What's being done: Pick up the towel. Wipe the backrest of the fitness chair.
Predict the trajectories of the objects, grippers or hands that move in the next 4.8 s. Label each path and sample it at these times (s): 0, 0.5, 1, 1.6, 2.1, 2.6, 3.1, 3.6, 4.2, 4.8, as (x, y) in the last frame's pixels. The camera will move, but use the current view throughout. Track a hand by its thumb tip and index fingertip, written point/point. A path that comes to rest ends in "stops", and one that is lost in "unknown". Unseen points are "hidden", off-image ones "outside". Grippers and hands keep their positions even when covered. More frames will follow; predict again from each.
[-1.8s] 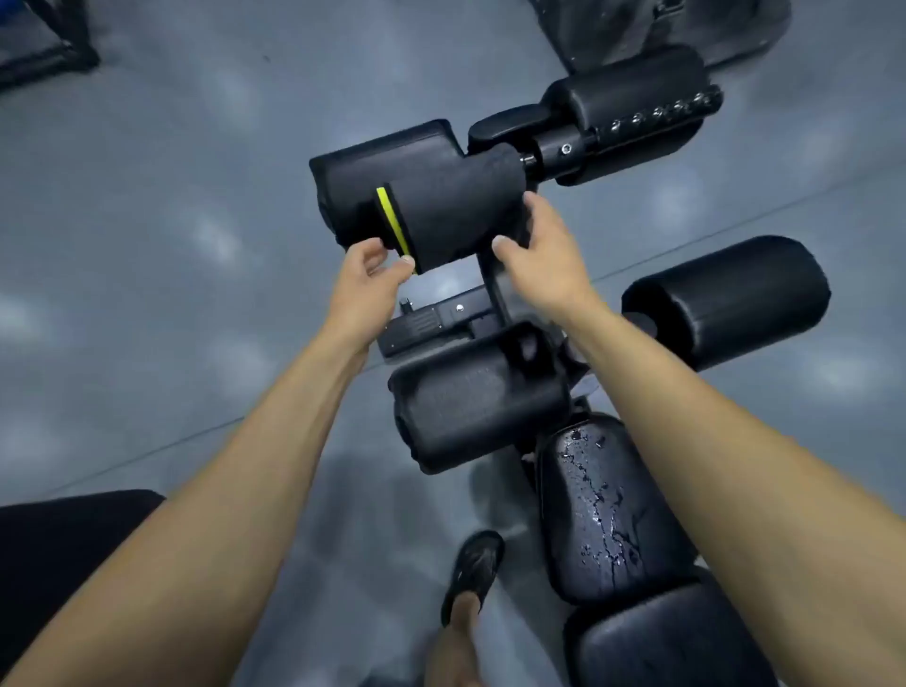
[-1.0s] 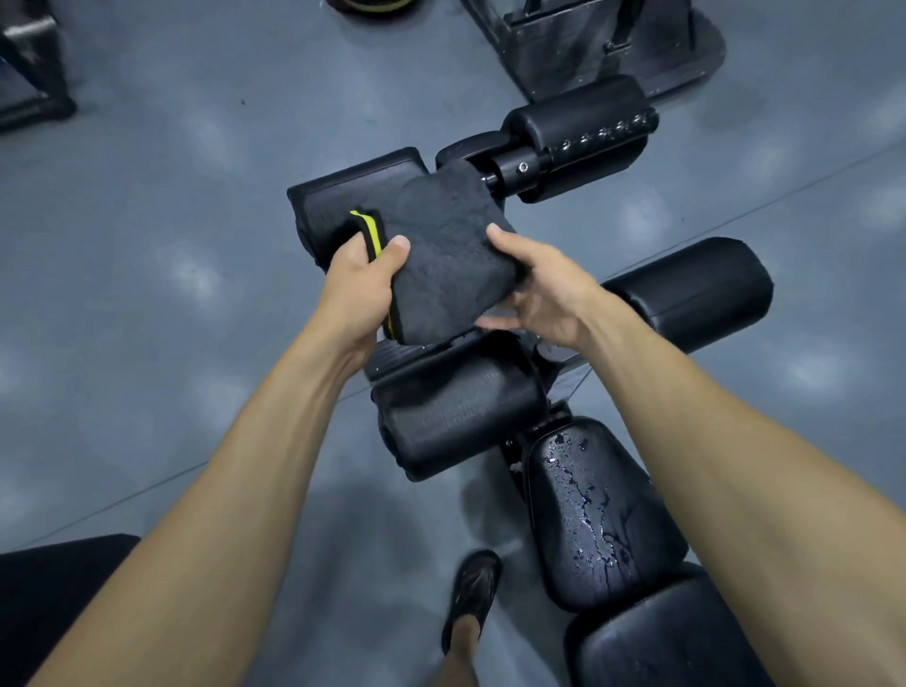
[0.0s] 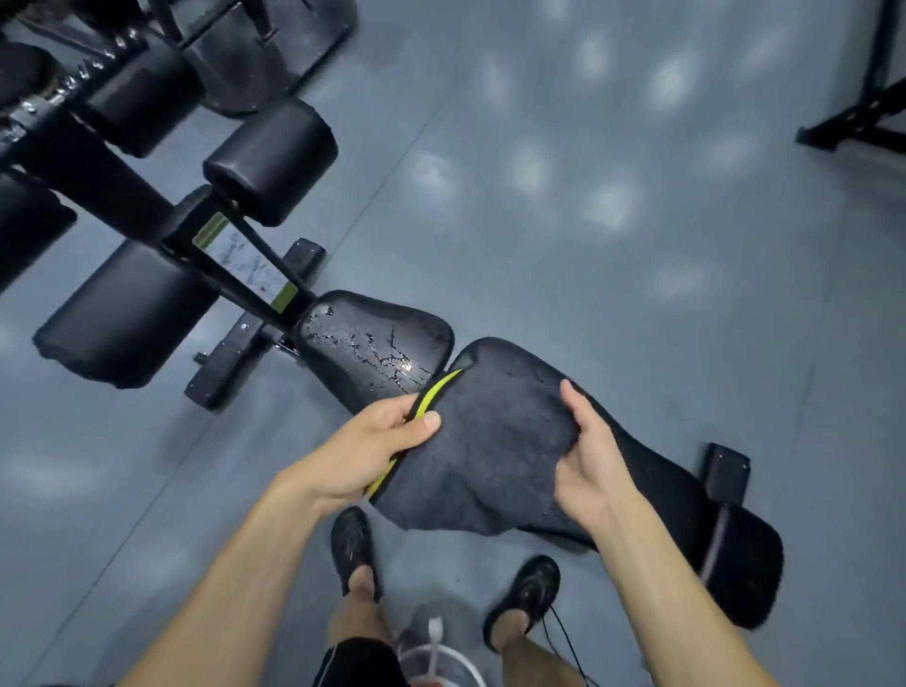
dark grey towel with yellow stripe: (478, 446) (395, 439) (365, 406) (367, 410) (351, 473) (359, 482) (321, 404) (311, 398) (357, 393) (334, 392)
left hand: (436, 416)/(458, 418) (377, 423)/(390, 426) (344, 404)/(348, 392) (342, 406)/(342, 398) (310, 450)/(327, 443) (334, 454)/(331, 441) (297, 376)/(294, 369) (298, 356)/(290, 346) (277, 360)/(276, 361) (287, 355)/(291, 350)
right hand: (555, 381)/(513, 393) (419, 428)/(415, 419) (381, 404)/(383, 377) (378, 408)/(386, 390) (359, 467)/(370, 456) (372, 507)/(359, 471) (333, 400)/(321, 397) (315, 398)/(306, 389) (326, 400)/(357, 369) (303, 403)/(326, 369)

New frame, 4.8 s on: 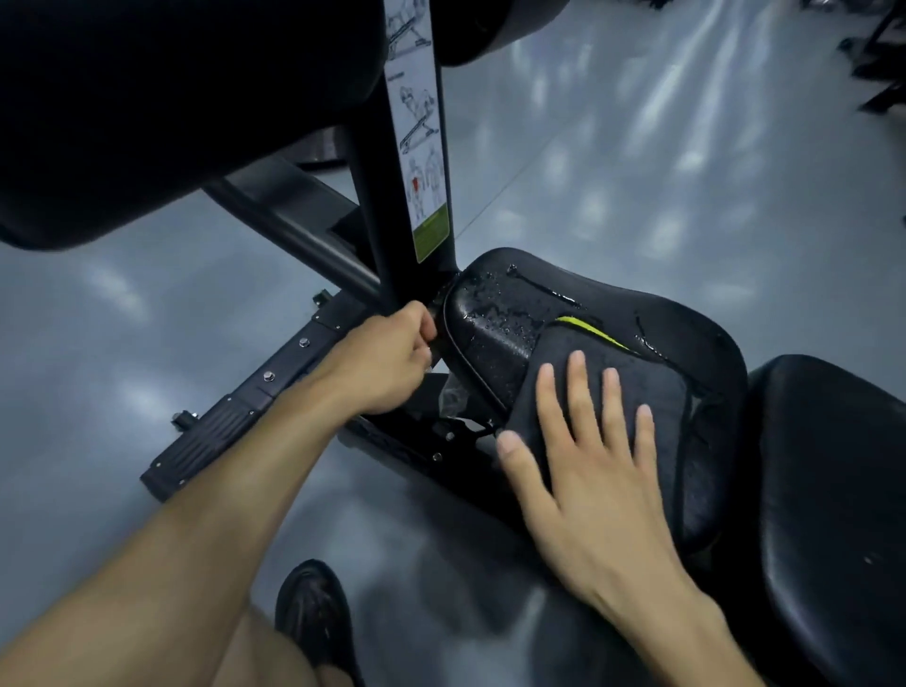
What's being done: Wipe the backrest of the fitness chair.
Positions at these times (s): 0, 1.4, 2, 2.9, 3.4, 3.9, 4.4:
dark grey towel with yellow stripe: (602, 411) (472, 294) (480, 316) (456, 293) (498, 219) (467, 247) (431, 274)
left hand: (422, 347)/(432, 338) (362, 272)/(388, 277) (370, 270)/(398, 279) (310, 256)/(342, 269) (316, 236)/(349, 247) (320, 239)/(351, 251) (324, 227)/(356, 242)
right hand: (508, 440)/(548, 363) (432, 307)/(472, 253) (420, 367)/(473, 273) (389, 324)/(425, 329) (494, 190)/(495, 205) (440, 274)/(453, 263) (398, 304)/(438, 296)

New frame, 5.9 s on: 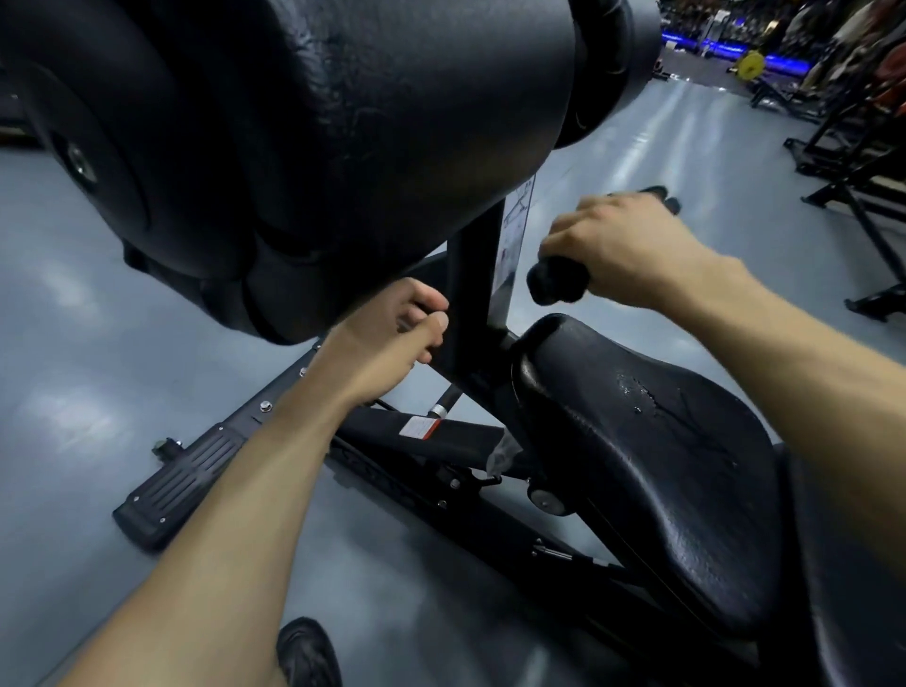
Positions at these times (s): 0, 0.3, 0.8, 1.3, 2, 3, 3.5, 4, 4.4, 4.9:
dark grey towel with yellow stripe: (580, 262) (520, 331) (505, 350) (465, 436) (559, 271) (677, 590) (628, 475) (571, 403) (600, 457) (638, 497)
left hand: (443, 314)/(449, 307) (429, 315)/(434, 312) (433, 319)/(441, 318) (397, 294)/(410, 294) (391, 300)/(404, 301) (613, 561)/(620, 511) (514, 355)/(532, 347) (488, 346)/(501, 336) (476, 345)/(490, 336) (494, 359)/(519, 357)
right hand: (581, 261)/(550, 253) (534, 336)/(516, 323) (494, 408)/(472, 397) (478, 458)/(437, 438) (571, 273)/(558, 264) (707, 526)/(676, 519) (575, 575)/(611, 478) (499, 438)/(548, 365) (543, 497)/(576, 420) (578, 539)/(609, 458)

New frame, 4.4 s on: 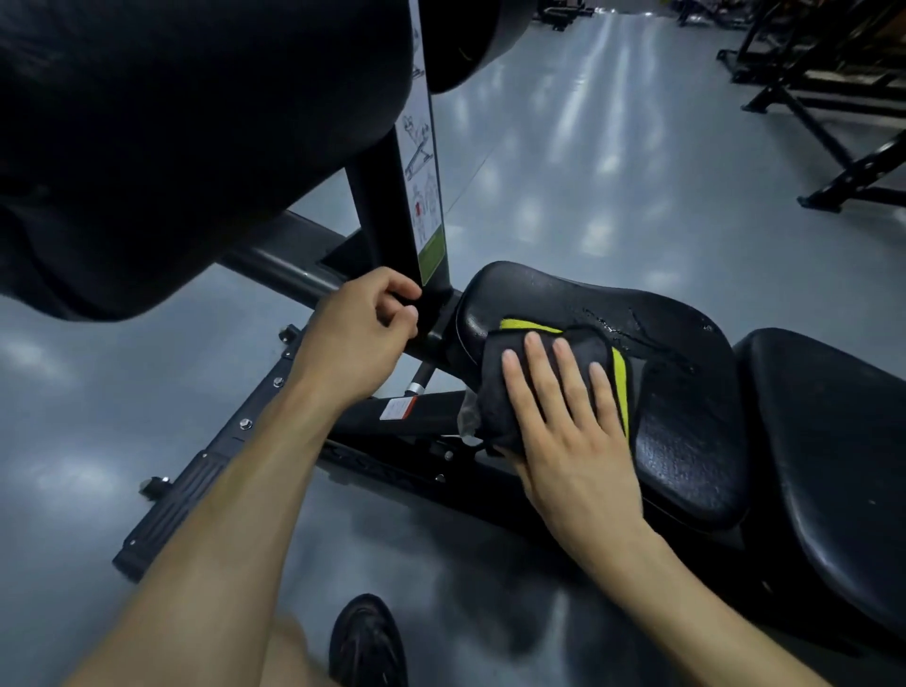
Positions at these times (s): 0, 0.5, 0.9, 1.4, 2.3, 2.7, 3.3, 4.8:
dark grey towel with yellow stripe: (555, 390) (597, 419) (545, 371) (546, 357) (701, 475) (631, 430) (615, 359) (628, 320)
left hand: (409, 306)/(421, 294) (430, 316)/(456, 309) (426, 314)/(455, 306) (448, 316)/(484, 313) (502, 361)/(521, 339) (506, 300)/(511, 281) (497, 297)/(501, 265) (501, 300)/(510, 267)
right hand: (511, 441)/(524, 358) (548, 472)/(562, 388) (499, 427)/(525, 336) (492, 408)/(524, 322) (636, 484)/(698, 430) (572, 467)/(588, 384) (582, 362)/(567, 300) (600, 307)/(599, 267)

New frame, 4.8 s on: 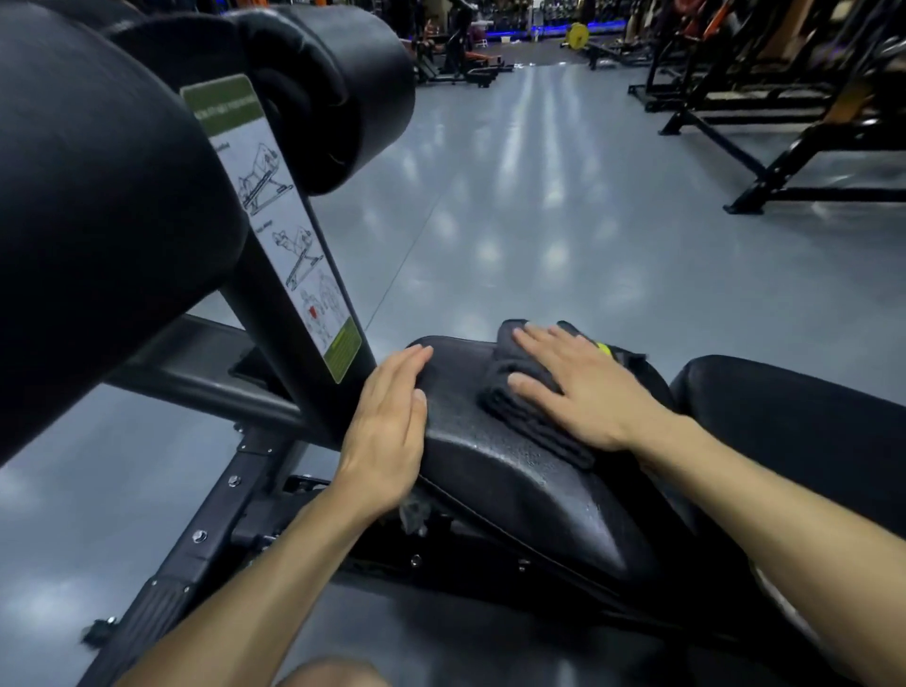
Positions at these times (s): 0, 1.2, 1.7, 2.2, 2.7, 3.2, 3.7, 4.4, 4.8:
dark grey towel with yellow stripe: (552, 385) (634, 478) (641, 512) (651, 497) (571, 429) (658, 538) (624, 447) (484, 459) (582, 520)
left hand: (417, 388)/(426, 350) (457, 388)/(462, 365) (457, 391)/(461, 366) (457, 390)/(462, 364) (452, 388)/(461, 365) (445, 390)/(460, 363) (445, 386)/(464, 362) (316, 383)/(361, 384) (336, 395)/(378, 399)
right hand: (517, 380)/(519, 331) (604, 496)/(595, 411) (609, 544)/(604, 445) (618, 526)/(612, 433) (552, 438)/(537, 370) (597, 623)/(625, 479) (561, 471)/(592, 386) (422, 517)/(449, 404) (528, 577)/(553, 471)

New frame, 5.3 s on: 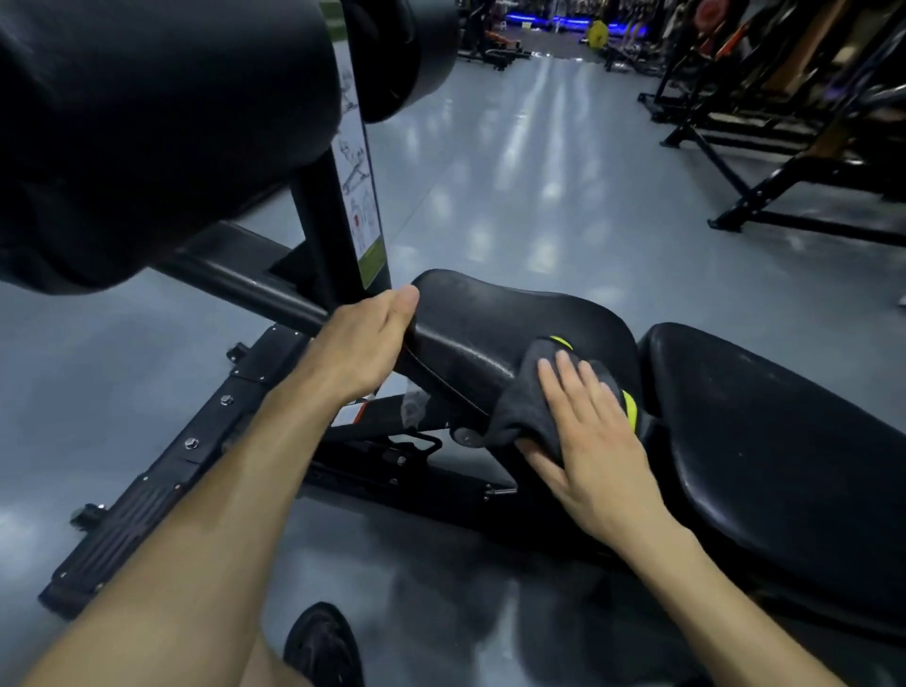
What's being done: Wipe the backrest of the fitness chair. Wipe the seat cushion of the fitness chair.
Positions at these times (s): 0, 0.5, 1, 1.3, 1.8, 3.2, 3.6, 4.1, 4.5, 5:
dark grey towel with yellow stripe: (563, 404) (461, 340) (538, 303) (533, 325) (628, 431) outside (878, 575) (802, 485) (810, 492) (731, 414)
left hand: (409, 284)/(404, 333) (376, 257)/(398, 278) (394, 240)/(407, 259) (455, 250)/(467, 258) (525, 299)/(517, 324) (699, 421)/(688, 420) (658, 397)/(653, 384) (650, 395)/(652, 382) (655, 393)/(653, 380) (647, 392)/(648, 376)
right hand: (525, 442)/(549, 367) (414, 342)/(439, 287) (502, 282)/(517, 296) (511, 318)/(505, 281) (592, 460)/(589, 386) outside (830, 561)/(848, 511) (777, 445)/(783, 419) (783, 454)/(797, 424) (698, 384)/(713, 357)

